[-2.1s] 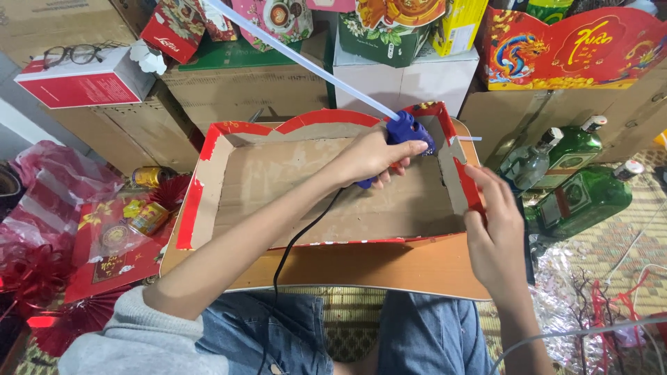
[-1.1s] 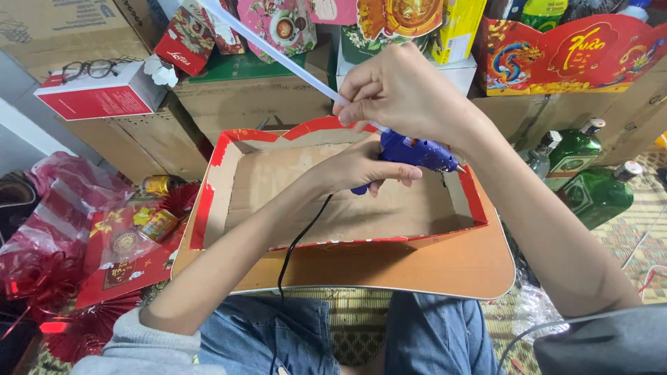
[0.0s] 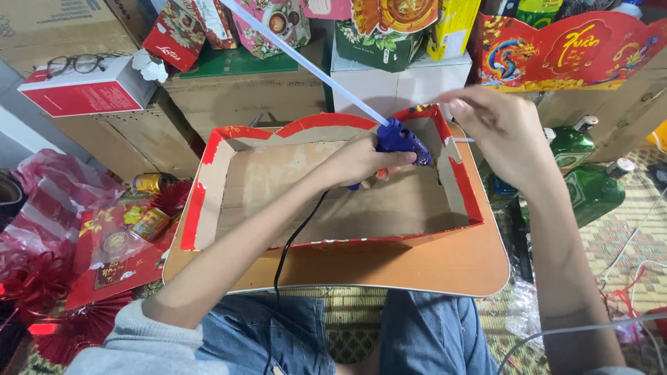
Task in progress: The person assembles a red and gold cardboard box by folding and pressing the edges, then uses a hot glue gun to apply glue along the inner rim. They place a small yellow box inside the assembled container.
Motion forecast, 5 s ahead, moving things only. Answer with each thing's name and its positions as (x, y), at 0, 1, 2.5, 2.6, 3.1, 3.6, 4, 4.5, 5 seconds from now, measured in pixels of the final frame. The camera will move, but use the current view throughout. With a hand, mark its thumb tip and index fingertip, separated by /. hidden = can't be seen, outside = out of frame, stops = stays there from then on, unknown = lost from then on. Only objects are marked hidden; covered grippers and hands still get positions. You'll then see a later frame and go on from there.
red and gold cardboard box: (329, 185) (328, 183) (373, 181) (372, 180) (367, 182) (357, 171) (332, 169) (337, 167) (336, 165)
blue hot glue gun: (398, 143) (402, 136) (224, 235) (216, 224) (198, 200) (186, 211) stops
left hand: (411, 158)/(396, 164) (414, 153)/(392, 167) (254, 251)/(253, 239) (244, 245)/(244, 233) (195, 211)/(169, 193) (273, 216)/(278, 234) (237, 191)/(229, 170) (240, 190)/(241, 187) (249, 180)/(227, 184)
right hand: (455, 108)/(446, 102) (464, 151)/(451, 136) (429, 158)/(468, 100) (428, 159)/(469, 102) (428, 159)/(468, 103) (491, 111)/(489, 99) (451, 168)/(454, 162) (454, 170)/(451, 157) (485, 174)/(467, 170)

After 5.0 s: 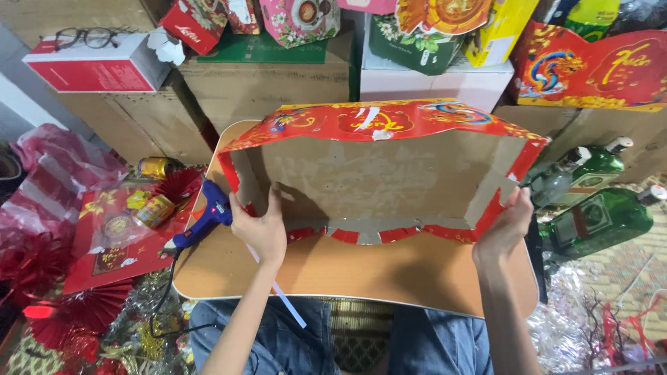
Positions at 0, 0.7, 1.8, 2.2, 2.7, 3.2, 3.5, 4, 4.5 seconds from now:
red and gold cardboard box: (375, 174) (378, 175) (390, 182) (441, 178) (407, 178) (379, 180) (383, 178) (384, 179) (413, 188)
left hand: (276, 183)/(252, 186) (277, 182)/(255, 182) (287, 184)/(265, 185) (310, 200)/(293, 189) (273, 207)/(255, 191) (237, 218)/(220, 198) (241, 220)/(222, 203) (241, 223)/(218, 200) (271, 222)/(249, 203)
right hand: (530, 193)/(509, 187) (556, 173)/(510, 173) (591, 207)/(529, 184) (659, 210)/(588, 194) (615, 198)/(578, 200) (575, 195)/(537, 187) (560, 197)/(541, 205) (553, 198)/(536, 181) (577, 214)/(565, 188)

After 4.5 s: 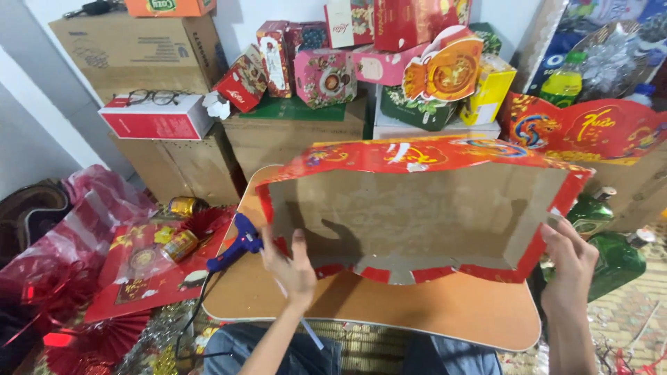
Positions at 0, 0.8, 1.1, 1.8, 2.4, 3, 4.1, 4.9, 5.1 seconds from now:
red and gold cardboard box: (415, 210) (418, 210) (423, 211) (423, 210) (415, 211) (408, 207) (428, 209) (405, 214) (386, 211)
left hand: (299, 234)/(281, 219) (304, 225)/(289, 207) (308, 223)/(299, 215) (310, 221)/(300, 212) (303, 221)/(293, 211) (296, 211)/(284, 206) (309, 216)/(302, 206) (289, 216)/(276, 207) (268, 219)/(259, 215)
right hand: (550, 234)/(540, 214) (539, 235)/(534, 221) (541, 240)/(531, 224) (551, 237)/(541, 226) (546, 235)/(533, 220) (538, 235)/(521, 224) (563, 241)/(552, 224) (534, 246)/(521, 230) (508, 240)/(500, 232)

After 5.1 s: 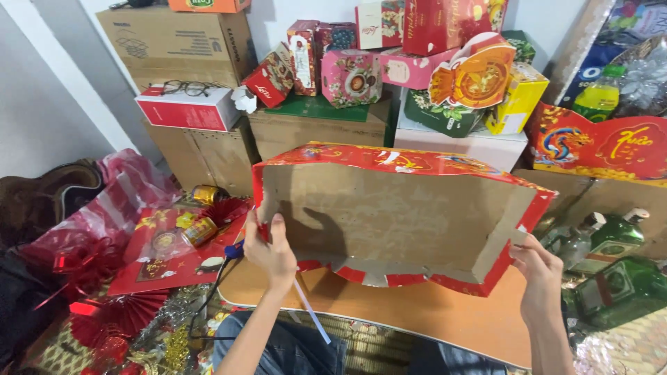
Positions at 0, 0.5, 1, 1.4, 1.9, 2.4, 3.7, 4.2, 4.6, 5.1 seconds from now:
red and gold cardboard box: (394, 217) (419, 219) (387, 212) (419, 220) (412, 216) (390, 215) (416, 219) (416, 219) (416, 219) (424, 218)
left hand: (277, 218)/(269, 213) (299, 218)/(291, 210) (269, 216)/(260, 210) (298, 222)/(290, 213) (294, 221)/(287, 213) (276, 224)/(268, 215) (420, 239)/(423, 222) (481, 260)/(467, 242) (394, 211)/(396, 198) (341, 209)/(318, 184)
right hand: (518, 254)/(510, 245) (547, 256)/(537, 235) (511, 245)/(502, 236) (545, 250)/(536, 234) (543, 249)/(535, 238) (516, 239)/(508, 226) (527, 256)/(511, 245) (425, 262)/(435, 225) (486, 237)/(519, 189) (486, 223)/(532, 199)

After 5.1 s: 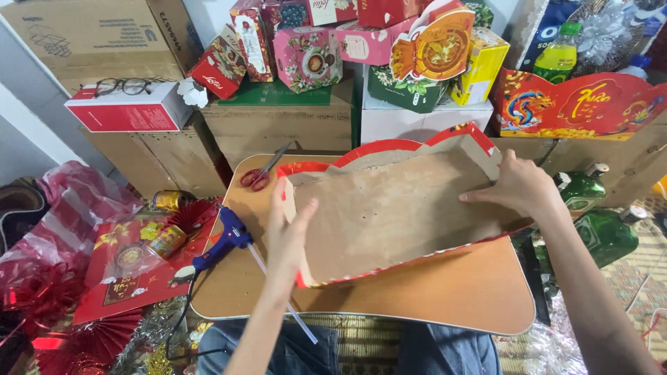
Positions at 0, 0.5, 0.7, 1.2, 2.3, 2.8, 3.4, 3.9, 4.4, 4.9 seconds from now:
red and gold cardboard box: (401, 206) (402, 211) (401, 210) (401, 211) (471, 211) (454, 210) (379, 187) (451, 237) (489, 215) (454, 237)
left hand: (312, 206)/(285, 180) (324, 219)/(307, 189) (324, 219)/(309, 189) (321, 219)/(308, 189) (393, 219)/(359, 167) (350, 211)/(333, 168) (312, 289)/(293, 270) (336, 248)/(325, 272) (393, 209)/(380, 155) (331, 242)/(314, 242)
right hand: (465, 201)/(510, 171) (464, 193)/(498, 149) (464, 194)/(498, 149) (464, 193)/(499, 149) (531, 230)/(586, 219) (516, 226)/(584, 217) (445, 154)/(508, 68) (517, 234)/(586, 217) (523, 258)/(584, 264) (521, 237)/(607, 219)

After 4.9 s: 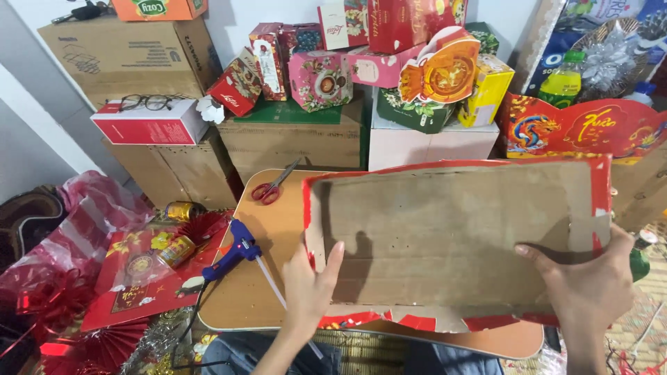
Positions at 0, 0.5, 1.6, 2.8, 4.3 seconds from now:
red and gold cardboard box: (456, 244) (442, 222) (463, 212) (461, 223) (451, 221)
left hand: (340, 248)/(323, 248) (315, 278)/(289, 255) (333, 243)/(295, 211) (324, 240)/(294, 210) (332, 240)/(299, 203)
right hand: (524, 248)/(606, 231) (515, 211)/(600, 187) (555, 224)/(615, 196) (553, 237)/(607, 212) (544, 269)/(574, 242)

